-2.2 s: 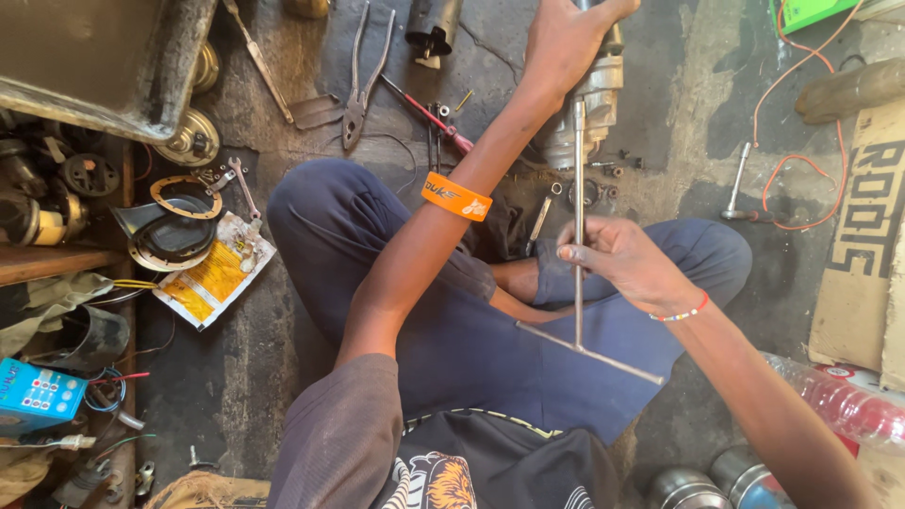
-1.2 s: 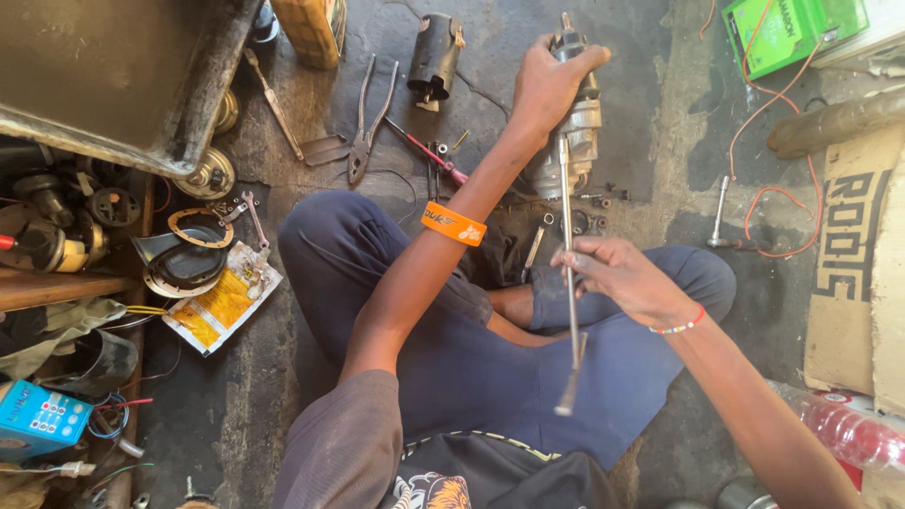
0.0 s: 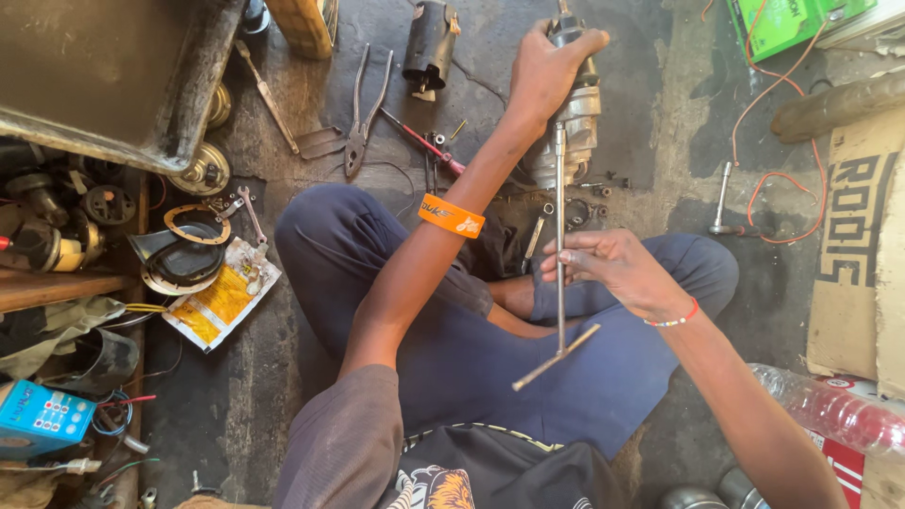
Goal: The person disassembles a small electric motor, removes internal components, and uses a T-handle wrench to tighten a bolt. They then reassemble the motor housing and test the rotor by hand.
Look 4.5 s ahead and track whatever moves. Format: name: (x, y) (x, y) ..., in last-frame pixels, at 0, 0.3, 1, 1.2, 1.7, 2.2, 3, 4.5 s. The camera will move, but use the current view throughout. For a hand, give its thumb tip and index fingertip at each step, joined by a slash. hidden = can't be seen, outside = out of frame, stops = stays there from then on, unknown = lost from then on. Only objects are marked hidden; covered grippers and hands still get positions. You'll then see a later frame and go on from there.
T-handle socket wrench: (560, 252) (568, 259) (758, 162) (725, 96) (668, 205) stops
silver starter motor housing: (573, 131) (573, 131) (573, 131) (573, 131) (573, 131) (573, 131) (573, 131) (550, 139)
black cylindrical solenoid: (570, 42) (570, 42) (570, 42) (570, 42) (570, 42) (570, 42) (570, 42) (593, 54)
left hand: (601, 38)/(579, 38) (600, 40)/(578, 42) (596, 42)/(578, 57) (595, 43)/(579, 59) (598, 40)/(581, 66) (587, 45)/(569, 62) (590, 37)/(572, 56) (562, 31)/(558, 54)
right hand: (565, 253)/(547, 252) (571, 264)/(563, 260) (744, 182)/(733, 177) (726, 119)/(720, 107) (656, 131)/(655, 113) (553, 147)/(567, 129) (648, 174)/(646, 174) (560, 88)/(603, 51)

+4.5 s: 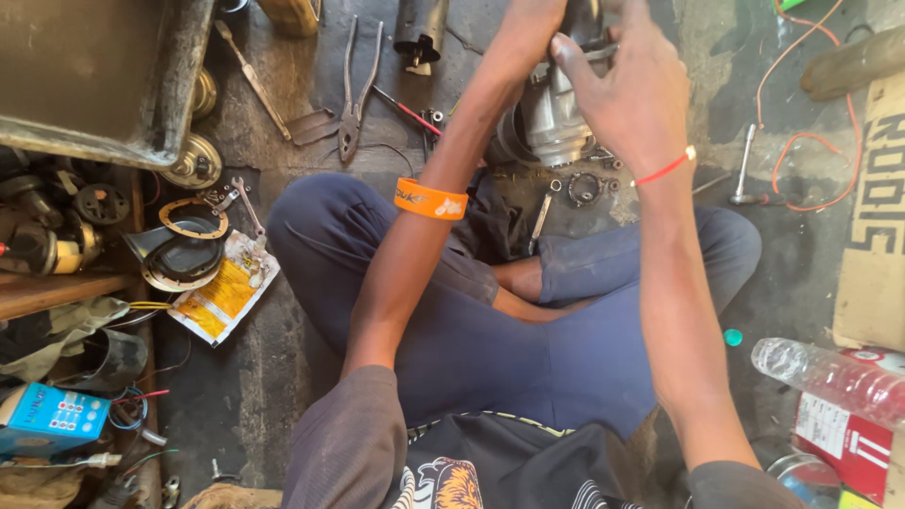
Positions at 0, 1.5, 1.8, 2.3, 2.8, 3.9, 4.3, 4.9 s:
silver starter motor housing: (554, 113) (542, 114) (554, 105) (579, 101) (578, 107) (594, 101) stops
black cylindrical solenoid: (585, 20) (559, 33) (619, 89) (646, 101) (640, 99) (646, 106) (661, 110) (605, 115)
left hand: outside/(565, 13) (522, 45)/(521, 39) (571, 71)/(556, 58) (591, 102)/(568, 53) (561, 136)/(593, 40) (555, 130)/(575, 56) (607, 118)/(602, 37) (626, 121)/(598, 90)
right hand: (563, 55)/(612, 8) (529, 60)/(574, 1) (570, 106)/(630, 57) (601, 114)/(637, 88) (616, 118)/(641, 76) (660, 108)/(645, 93) (662, 111)/(661, 97) (632, 157)/(651, 103)

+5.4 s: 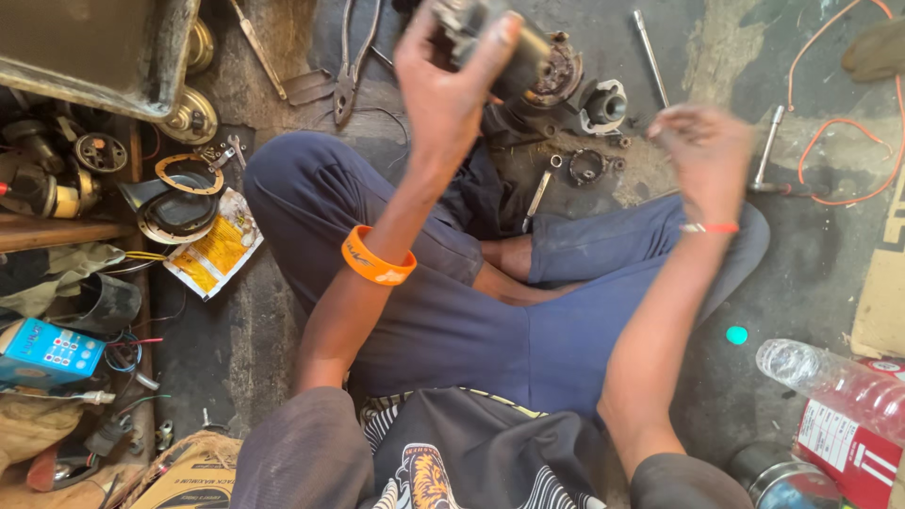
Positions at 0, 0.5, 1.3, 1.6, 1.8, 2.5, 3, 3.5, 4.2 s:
black cylindrical solenoid: (498, 47) (493, 58) (758, 103) (682, 95) (656, 76) (633, 72) (633, 72) hidden hidden
left hand: (505, 32)/(488, 21) (518, 49)/(494, 38) (571, 70)/(563, 42) (574, 84)/(562, 8) (566, 127)/(565, 14) (556, 122)/(564, 8) (559, 116)/(557, 5) (561, 118)/(562, 8) (577, 136)/(586, 41)
right hand: (655, 125)/(661, 112) (635, 108)/(633, 95) (715, 126)/(773, 70) (645, 105)/(708, 74) (629, 88)/(677, 59) (658, 68)/(680, 38) (604, 125)/(620, 87) (598, 113)/(618, 87) (589, 115)/(597, 78)

